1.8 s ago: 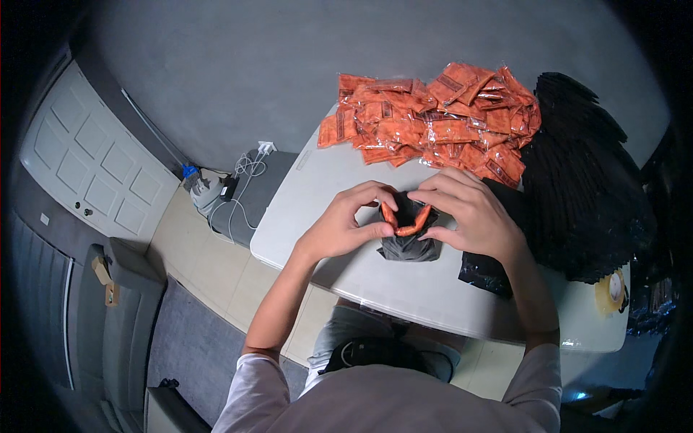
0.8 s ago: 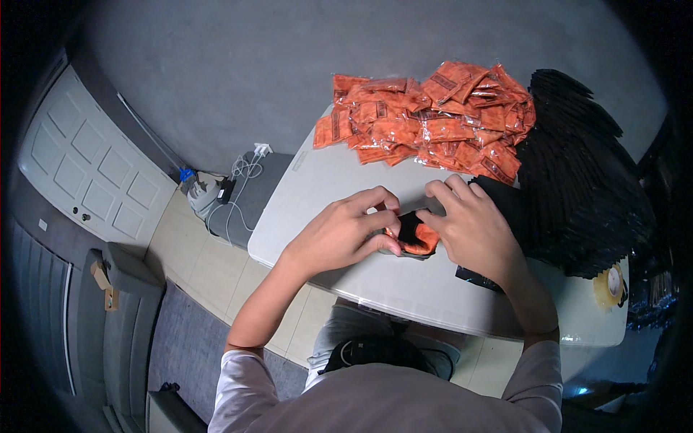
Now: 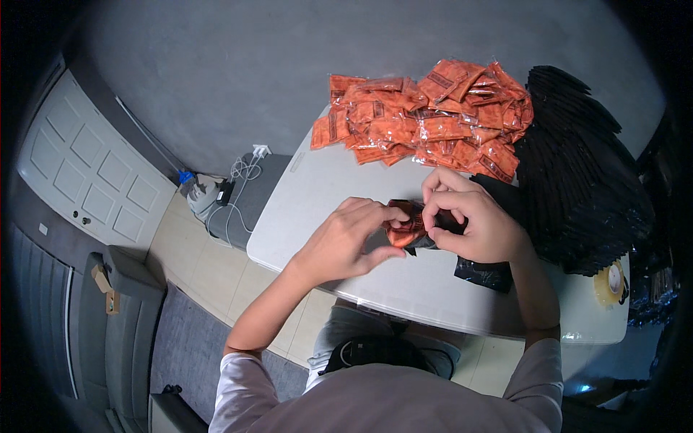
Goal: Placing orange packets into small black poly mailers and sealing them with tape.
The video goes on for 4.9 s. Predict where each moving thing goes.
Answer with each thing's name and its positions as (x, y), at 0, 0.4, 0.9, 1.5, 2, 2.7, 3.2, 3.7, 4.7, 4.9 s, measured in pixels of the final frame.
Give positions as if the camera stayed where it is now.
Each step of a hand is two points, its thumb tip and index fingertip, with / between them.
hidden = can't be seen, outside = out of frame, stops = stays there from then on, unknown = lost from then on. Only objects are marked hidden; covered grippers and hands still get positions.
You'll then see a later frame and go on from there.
orange packet: (404, 233) (401, 235) (416, 235) (405, 225) (400, 222) (393, 218) hidden hidden hidden hidden
small black poly mailer: (415, 229) (438, 262) (426, 237) (408, 234) (391, 249) (390, 229) (380, 237) (364, 235) stops
left hand: (401, 260)/(402, 223) (404, 263)/(403, 234) (390, 244)/(413, 227) (377, 235)/(383, 211) (381, 234)/(371, 216) (377, 230)/(387, 211) (359, 197)/(351, 196) (373, 227)/(380, 204) (350, 207)/(339, 209) (362, 197)/(344, 206)
right hand: (434, 239)/(437, 228) (436, 231)/(433, 228) (425, 253)/(417, 206) (427, 238)/(428, 214) (424, 226)/(431, 213) (418, 234)/(421, 212) (394, 193)/(396, 187) (373, 243)/(381, 215) (350, 247)/(372, 207) (349, 249)/(368, 207)

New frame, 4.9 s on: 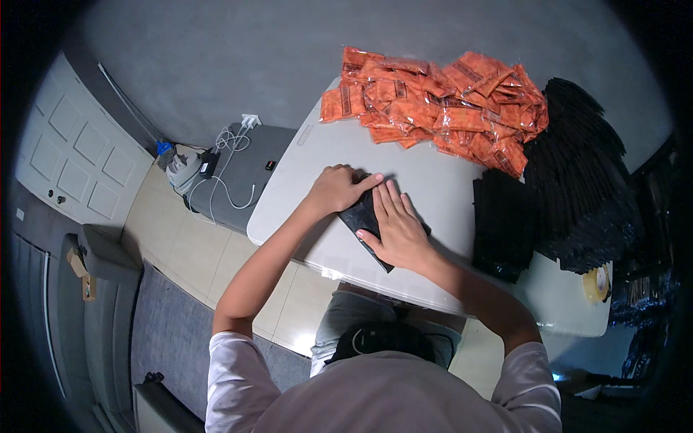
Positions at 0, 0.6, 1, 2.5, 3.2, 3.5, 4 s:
small black poly mailer: (379, 220) (374, 219) (373, 219) (402, 196) (402, 198) (405, 202) (397, 189)
left hand: (376, 179)/(352, 186) (364, 181)/(349, 182) (363, 175)/(349, 178) (406, 172)/(393, 164) (408, 195)/(403, 164) (376, 203)/(375, 182) (386, 182)/(381, 163)
right hand: (359, 234)/(380, 190) (349, 226)/(373, 186) (348, 224)/(373, 185) (398, 184)/(401, 183) (394, 191)/(398, 176) (421, 197)/(427, 168) (437, 175)/(445, 169)

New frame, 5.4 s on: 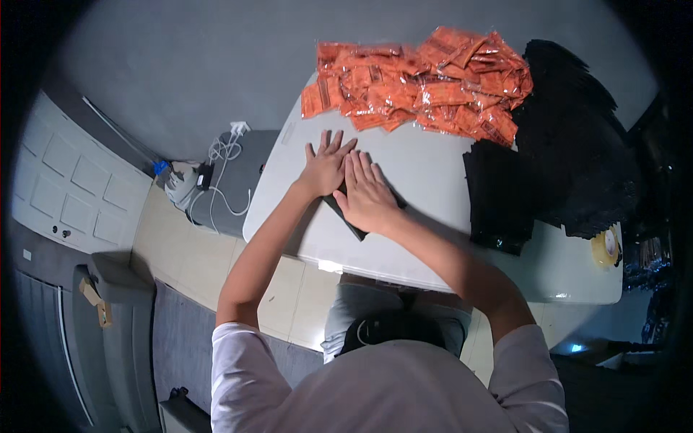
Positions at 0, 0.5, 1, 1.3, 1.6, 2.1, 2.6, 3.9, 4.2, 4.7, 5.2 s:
small black poly mailer: (358, 198) (357, 201) (361, 200) (360, 201) (361, 202) (359, 197) (363, 201) (380, 194) (384, 195) (381, 192) (374, 195)
left hand: (350, 164)/(354, 142) (351, 155)/(351, 136) (323, 149)/(334, 136) (333, 156)/(339, 135) (334, 155)/(341, 133) (342, 158)/(351, 129) (371, 183)/(371, 152) (364, 229)/(370, 204) (366, 232)/(373, 203) stops
right hand: (337, 193)/(353, 160) (337, 204)/(356, 162) (330, 183)/(346, 154) (329, 188)/(344, 155) (324, 200)/(346, 154) (330, 214)/(358, 164) (408, 201)/(393, 181) (410, 214)/(407, 203) (401, 222)/(401, 214) (412, 212)/(406, 205) (408, 209)/(405, 205)

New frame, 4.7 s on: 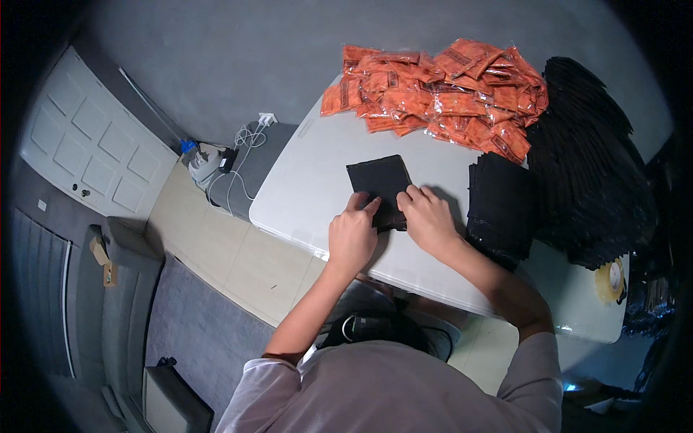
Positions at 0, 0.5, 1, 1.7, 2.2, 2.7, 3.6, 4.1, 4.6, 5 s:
small black poly mailer: (381, 191) (374, 192) (377, 191) (381, 197) (385, 205) (386, 208) (389, 205) (384, 203) (385, 203) (381, 186)
left hand: (363, 228)/(374, 206) (362, 229)/(378, 202) (364, 228)/(380, 204) (368, 232)/(379, 202) (356, 192)/(361, 162) (363, 199)/(363, 171) (367, 227)/(368, 171) (363, 235)/(370, 176) (356, 241)/(364, 229) (338, 146)/(341, 147)
right hand: (411, 214)/(405, 206) (407, 211)/(404, 206) (411, 212)/(409, 206) (409, 234)/(400, 194) (383, 183)/(379, 160) (373, 195)/(374, 166) (371, 215)/(376, 169) (377, 227)/(384, 171) (389, 184)/(389, 165) (412, 182)/(411, 175)

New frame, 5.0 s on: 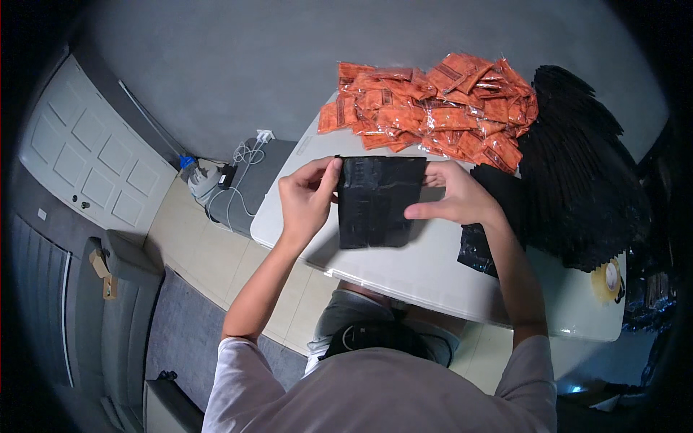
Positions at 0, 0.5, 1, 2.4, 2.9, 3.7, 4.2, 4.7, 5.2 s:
small black poly mailer: (379, 201) (395, 219) (392, 221) (394, 235) (395, 235) (396, 237) (398, 237) (393, 241) (388, 242)
left hand: (337, 164)/(341, 164) (383, 201)/(376, 202) (379, 206)/(371, 193) (371, 225)/(380, 213) (374, 230)/(392, 213) (379, 238)/(389, 214) (380, 239)/(390, 215) (375, 240)/(389, 223) (255, 258)/(267, 259)
right hand: (408, 197)/(408, 190) (406, 193)/(408, 191) (408, 197)/(411, 190) (420, 221)/(414, 220) (409, 216)/(406, 210) (401, 206)/(388, 198) (404, 217)/(383, 207) (412, 225)/(376, 209) (413, 225)/(379, 207)

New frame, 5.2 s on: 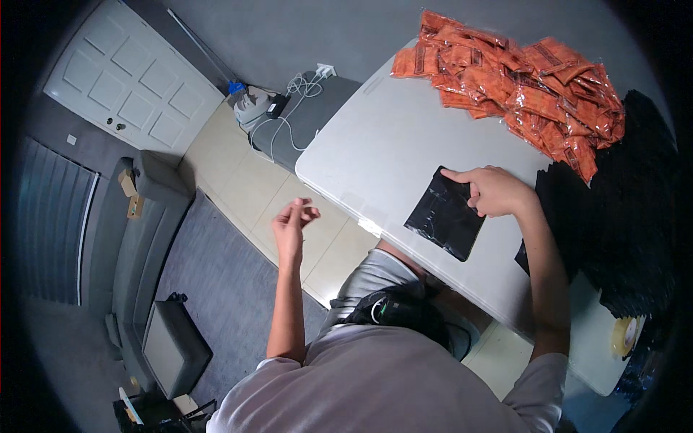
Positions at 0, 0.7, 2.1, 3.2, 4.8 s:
piece of clear tape: hidden (346, 208) (460, 186) (451, 185) hidden
left hand: (296, 197)/(309, 200) (337, 204)/(339, 211) (450, 183)/(444, 196) (450, 188)/(438, 200) (451, 230)/(445, 182)
right hand: (478, 205)/(446, 174) (477, 199)/(451, 167) (469, 202)/(446, 165) (461, 191)/(449, 168) (456, 211)/(471, 203)

